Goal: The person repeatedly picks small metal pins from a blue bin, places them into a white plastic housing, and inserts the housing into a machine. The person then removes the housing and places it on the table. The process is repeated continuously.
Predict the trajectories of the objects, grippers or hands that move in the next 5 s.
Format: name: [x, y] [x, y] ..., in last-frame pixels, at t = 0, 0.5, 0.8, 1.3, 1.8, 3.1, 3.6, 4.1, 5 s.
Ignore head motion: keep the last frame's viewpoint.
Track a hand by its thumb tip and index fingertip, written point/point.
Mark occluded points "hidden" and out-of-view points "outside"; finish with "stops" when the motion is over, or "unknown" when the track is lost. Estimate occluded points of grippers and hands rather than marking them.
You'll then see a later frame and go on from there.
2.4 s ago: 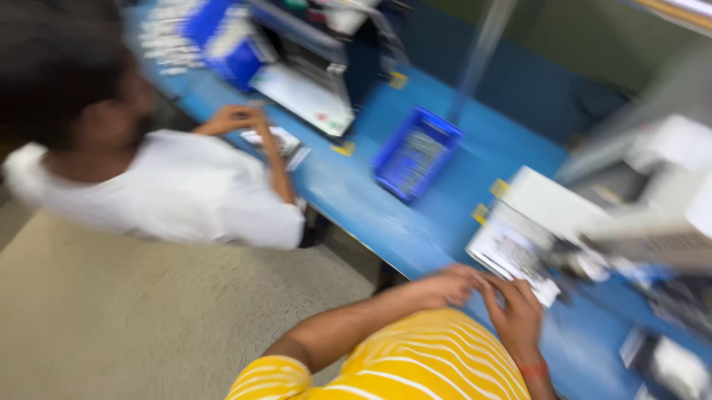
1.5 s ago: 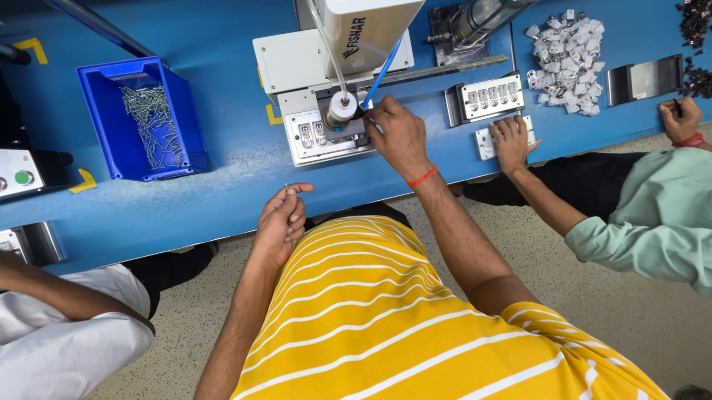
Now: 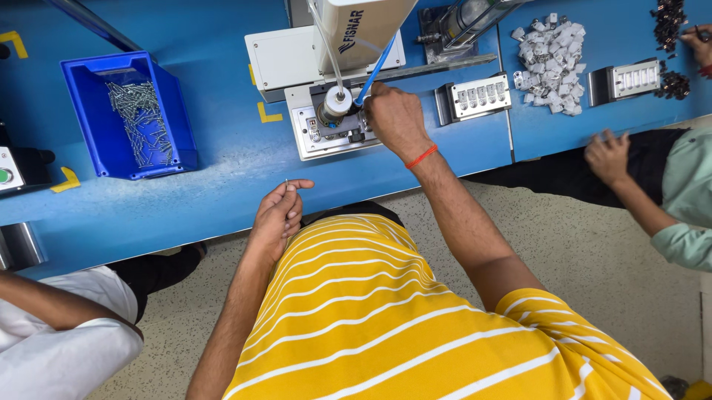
handful of small metal pins: [287, 183] [335, 187] [331, 178] [278, 214] [272, 197] [305, 179] [302, 175] [296, 175] [310, 166]
left hand: [294, 185]/[311, 186] [342, 194]/[349, 201] [333, 185]/[342, 182] [269, 201]/[275, 195] [276, 201]/[274, 189] [309, 182]/[314, 171] [302, 173]/[315, 181] [291, 176]/[307, 181] [309, 167]/[321, 173]
right hand: [370, 108]/[374, 108] [342, 186]/[337, 176] [356, 161]/[355, 156] [369, 118]/[372, 112] [372, 116]/[372, 111] [320, 172]/[321, 164] [319, 161]/[319, 154] [315, 125]/[314, 117] [314, 173]/[309, 162]

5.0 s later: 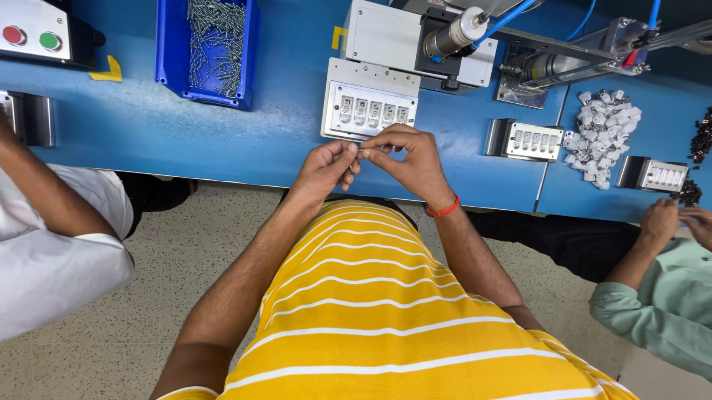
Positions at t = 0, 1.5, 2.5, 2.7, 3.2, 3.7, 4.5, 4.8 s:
white five-slot fixture plate: [373, 112] [373, 112] [373, 112] [373, 112] [352, 101] [205, 43] outside outside
white five-slot fixture plate: [533, 141] [533, 141] [533, 141] [533, 141] [533, 141] [533, 141] [533, 141] [519, 134]
handful of small metal pins: [358, 148] [331, 152] hidden hidden hidden hidden hidden hidden
left hand: [354, 148]/[362, 159] [330, 154]/[330, 147] [327, 141]/[336, 135] [314, 148]/[321, 142] [292, 151]/[301, 145] [248, 167]/[256, 158] [254, 166]/[260, 160] [283, 161]/[287, 157]
right hand: [364, 156]/[363, 143] [361, 108]/[364, 101] [357, 102]/[359, 96] [355, 101]/[355, 94] [357, 134]/[353, 74] [217, 79]/[201, 20] [407, 170]/[414, 175] [519, 149]/[525, 108]

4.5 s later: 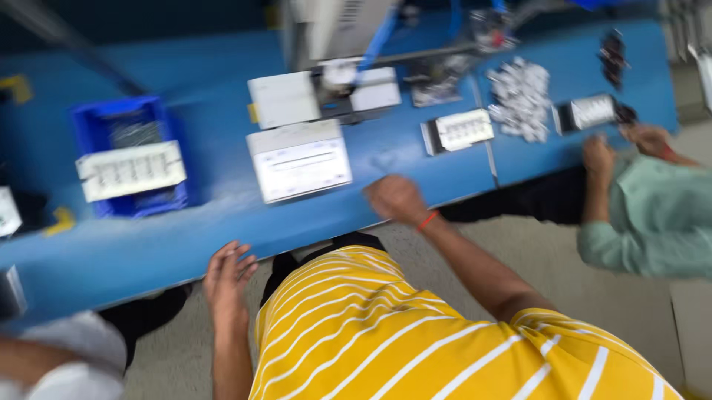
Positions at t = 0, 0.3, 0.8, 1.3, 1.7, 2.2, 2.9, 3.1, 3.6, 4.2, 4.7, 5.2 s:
white five-slot fixture plate: [465, 129] [454, 117] [414, 158] [287, 167] [287, 164] [305, 156] stops
white five-slot fixture plate: [196, 220] [196, 220] [196, 220] [196, 220] [196, 220] [196, 220] [196, 220] [198, 219] [247, 208] [406, 186] [462, 165] [458, 162]
left hand: [231, 252]/[235, 243] [253, 237]/[256, 231] [248, 236]/[245, 227] [256, 186]/[244, 181] [257, 184]/[241, 180] [250, 203]/[235, 197] [200, 240]/[179, 239] [192, 226]/[151, 228] [243, 226]/[204, 210] [234, 241]/[217, 231] [141, 218]/[131, 201] [159, 173]/[146, 158]
right hand: [369, 193]/[376, 195] [462, 127]/[448, 92] [419, 180]/[408, 142] [295, 187]/[277, 145] [294, 197]/[277, 143] [325, 142]/[331, 117] [359, 61]/[359, 23] [369, 142]/[367, 134] [306, 235]/[298, 192] [407, 193]/[406, 183] [420, 180]/[434, 165] [377, 191]/[388, 165]

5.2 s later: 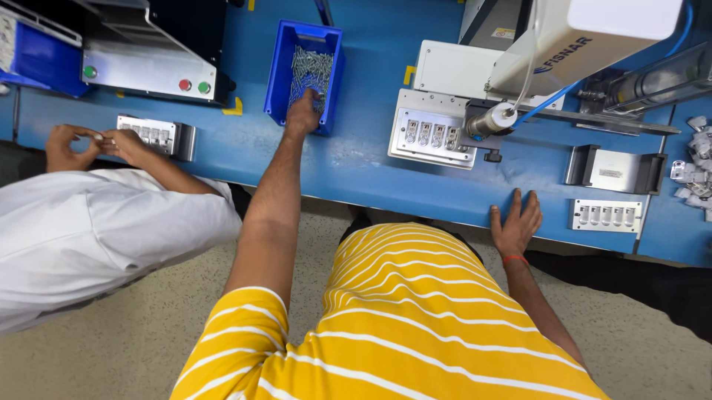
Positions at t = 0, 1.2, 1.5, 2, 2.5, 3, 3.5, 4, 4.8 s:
handful of small metal pins: hidden [312, 95] [313, 94] [323, 93] [325, 89] [407, 179] [438, 179] [446, 182] [426, 183]
left hand: [322, 110]/[319, 95] [308, 85]/[316, 80] [307, 85]/[319, 81] [318, 83]/[328, 80] [321, 80]/[330, 76] [404, 181]/[413, 172] [433, 182]/[441, 169] [446, 186]/[452, 172] [423, 181]/[428, 182]
right hand: [494, 206]/[520, 187] [500, 204]/[527, 186] [500, 205]/[527, 187] [501, 206]/[528, 189] [502, 207]/[529, 189] [464, 206]/[468, 194] [441, 188]/[450, 172] [449, 191]/[449, 187] [506, 148]/[509, 142]

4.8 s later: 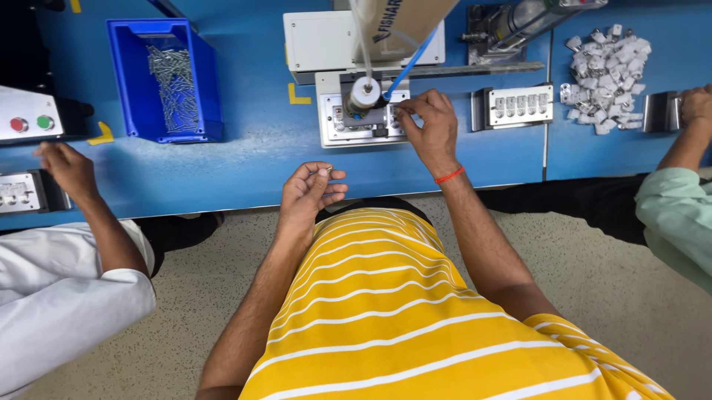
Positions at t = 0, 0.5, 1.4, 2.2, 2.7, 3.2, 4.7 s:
handful of small metal pins: [329, 171] [336, 172] [348, 177] [344, 170] [340, 171] [340, 172] [320, 170]
left hand: [325, 170]/[331, 169] [334, 172]/[342, 172] [344, 176]/[354, 172] [342, 178]/[345, 157] [341, 175]/[345, 167] [345, 184]/[348, 182] [322, 175]/[324, 168]
right hand: [399, 112]/[400, 106] [360, 169]/[359, 158] [417, 113]/[419, 108] [360, 174]/[359, 158] [342, 174]/[340, 162] [345, 156]/[342, 156] [357, 116]/[358, 109]

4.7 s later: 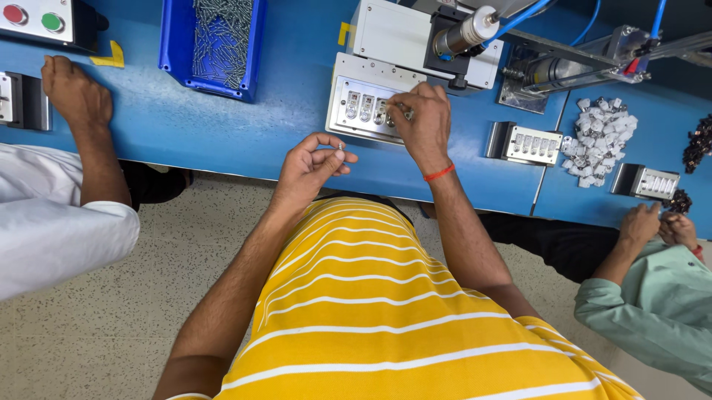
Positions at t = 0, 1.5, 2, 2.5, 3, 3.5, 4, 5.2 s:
white five-slot fixture plate: [376, 110] [376, 110] [376, 110] [376, 110] [376, 110] [376, 110] [376, 110] [313, 77]
handful of small metal pins: [339, 148] [357, 151] [333, 144] [338, 142] [347, 145] hidden hidden hidden
left hand: [340, 153]/[343, 147] [358, 152]/[365, 158] [337, 145]/[344, 146] [337, 144]/[346, 145] [344, 148]/[352, 151] [337, 139]/[343, 132] [314, 155]/[320, 149] [277, 158]/[285, 154]
right hand: [387, 108]/[390, 101] [374, 132]/[371, 127] [372, 102]/[375, 98] [372, 94]/[377, 97] [356, 149]/[349, 137] [364, 114]/[367, 105] [353, 99]/[354, 92] [325, 114]/[326, 57]

